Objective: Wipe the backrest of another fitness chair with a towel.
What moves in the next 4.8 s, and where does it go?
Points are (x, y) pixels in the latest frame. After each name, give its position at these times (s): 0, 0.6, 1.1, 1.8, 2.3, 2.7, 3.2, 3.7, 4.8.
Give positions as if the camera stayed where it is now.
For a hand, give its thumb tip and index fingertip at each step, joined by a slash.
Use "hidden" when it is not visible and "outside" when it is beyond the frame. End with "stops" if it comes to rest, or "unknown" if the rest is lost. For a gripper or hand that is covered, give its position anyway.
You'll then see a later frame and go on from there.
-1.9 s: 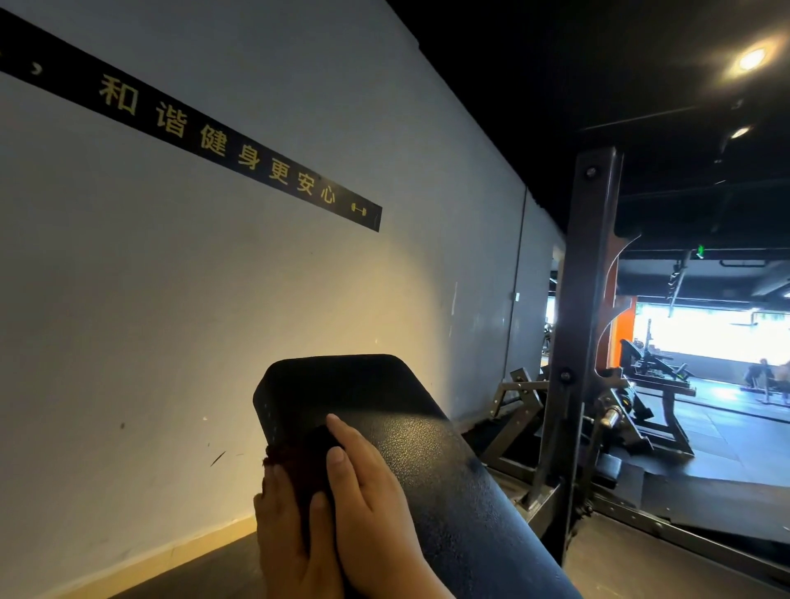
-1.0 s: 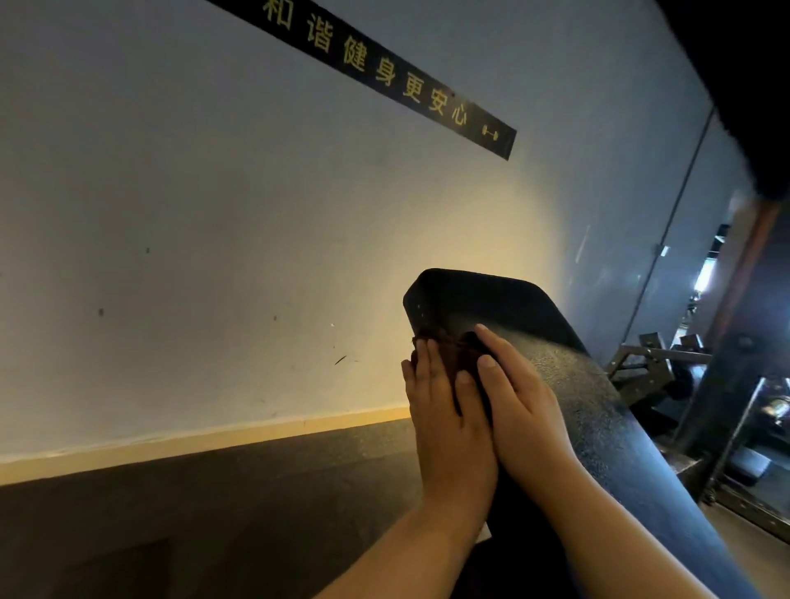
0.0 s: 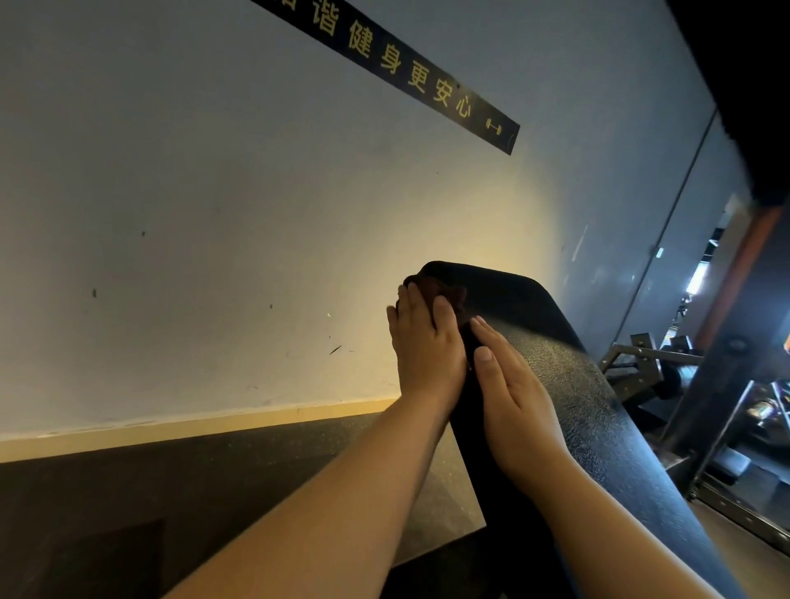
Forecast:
dark red towel: (432, 296) (436, 312) (434, 313) (442, 330) (448, 342) (443, 330) (448, 352) (462, 373) (478, 414)
left hand: (438, 299)/(412, 280) (446, 317)/(422, 295) (439, 322)/(420, 296) (440, 333)/(417, 307) (448, 348)/(422, 317) (441, 333)/(418, 307) (449, 355)/(425, 324) (463, 380)/(436, 342) (491, 432)/(458, 383)
right hand: (484, 351)/(474, 314) (492, 350)/(480, 314) (488, 350)/(477, 316) (487, 358)/(478, 317) (500, 385)/(484, 342) (493, 386)/(479, 346) (500, 424)/(487, 371) (508, 428)/(493, 378) (515, 428)/(497, 384)

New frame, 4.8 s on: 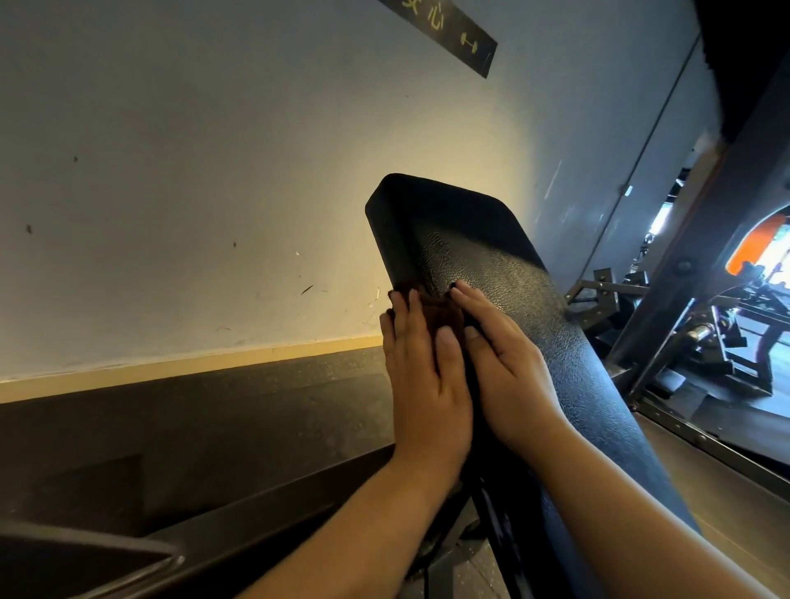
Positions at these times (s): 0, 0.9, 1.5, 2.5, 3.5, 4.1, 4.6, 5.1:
dark red towel: (433, 316) (438, 337) (456, 379) (465, 402) (459, 405) (452, 374) (446, 373) (454, 402)
left hand: (445, 331)/(415, 289) (449, 353)/(417, 308) (483, 396)/(435, 344) (481, 416)/(444, 363) (479, 421)/(440, 367) (463, 385)/(429, 339) (451, 385)/(428, 337) (463, 414)/(438, 365)
right hand: (469, 330)/(454, 289) (470, 330)/(453, 288) (488, 380)/(473, 335) (492, 381)/(475, 336) stops

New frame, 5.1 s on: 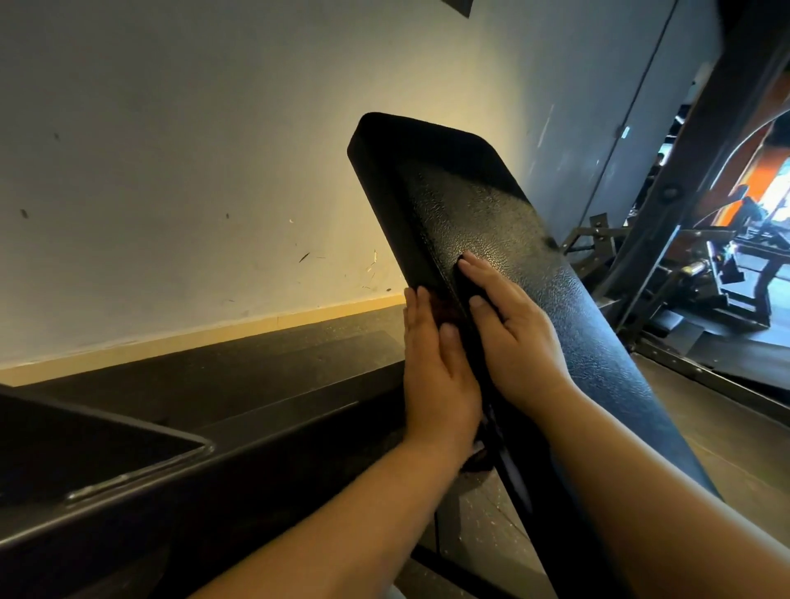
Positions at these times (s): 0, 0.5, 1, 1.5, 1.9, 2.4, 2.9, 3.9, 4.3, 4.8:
dark red towel: (439, 314) (438, 302) (451, 332) (452, 323) (464, 340) (466, 346) (468, 368) (479, 392) (490, 419) (488, 414)
left hand: (448, 323)/(423, 282) (444, 311)/(421, 269) (454, 346)/(430, 301) (457, 333)/(432, 291) (470, 357)/(445, 308) (475, 357)/(450, 310) (474, 384)/(449, 335) (487, 410)/(461, 359) (498, 431)/(473, 378) (497, 424)/(468, 370)
right hand: (476, 298)/(461, 258) (488, 349)/(476, 299) (493, 351)/(479, 304) (502, 356)/(482, 310) (503, 357)/(484, 312) (508, 362)/(489, 317) (518, 391)/(497, 343) (538, 423)/(517, 374) (537, 423)/(516, 376) (541, 454)/(526, 397)

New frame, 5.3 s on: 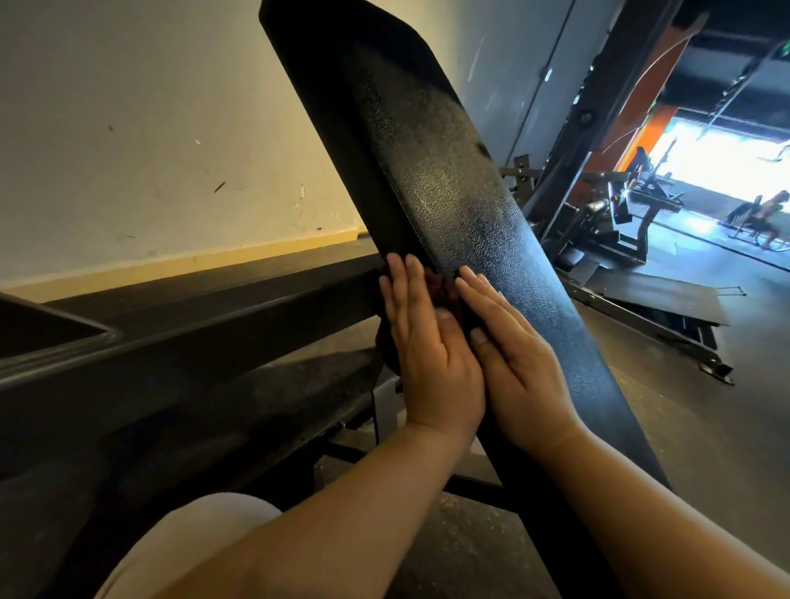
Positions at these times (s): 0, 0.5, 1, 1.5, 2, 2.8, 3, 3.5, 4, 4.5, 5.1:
dark red towel: (428, 298) (434, 320) (440, 320) (444, 323) (450, 325) (430, 310) (463, 356) (464, 356) (453, 347) (466, 355) (444, 334)
left hand: (436, 306)/(408, 258) (459, 335)/(426, 289) (460, 346)/(429, 297) (462, 350)/(432, 297) (471, 352)/(442, 300) (450, 321)/(421, 272) (483, 377)/(450, 327) (484, 381)/(453, 329) (476, 368)/(441, 316) (482, 376)/(448, 324) (461, 346)/(434, 292)
right hand: (474, 331)/(461, 283) (477, 332)/(462, 285) (476, 334)/(461, 286) (481, 339)/(463, 286) (486, 344)/(462, 289) (495, 365)/(483, 313) (499, 367)/(485, 316) (500, 370)/(487, 318) (495, 367)/(483, 315) (511, 398)/(503, 342) (513, 399)/(503, 345)

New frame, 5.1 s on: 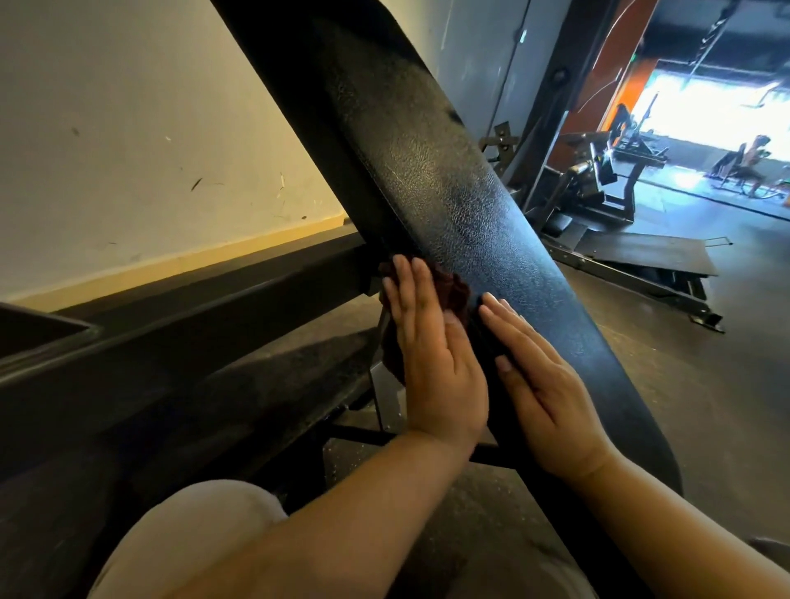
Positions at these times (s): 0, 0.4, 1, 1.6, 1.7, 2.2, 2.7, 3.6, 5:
dark red towel: (427, 303) (448, 321) (427, 301) (445, 330) (461, 344) (450, 334) (461, 345) (441, 323) (392, 249)
left hand: (444, 313)/(414, 262) (471, 339)/(438, 288) (446, 314)/(420, 263) (468, 343)/(436, 294) (491, 366)/(455, 312) (479, 347)/(444, 301) (491, 366)/(461, 314) (471, 338)/(434, 293) (410, 258)/(374, 211)
right hand: (498, 358)/(485, 307) (497, 359)/(488, 307) (516, 380)/(501, 328) (515, 382)/(503, 333) (515, 382)/(506, 332) (543, 420)/(529, 366) (542, 420)/(530, 368) (543, 420)/(531, 368) (461, 270)/(424, 230)

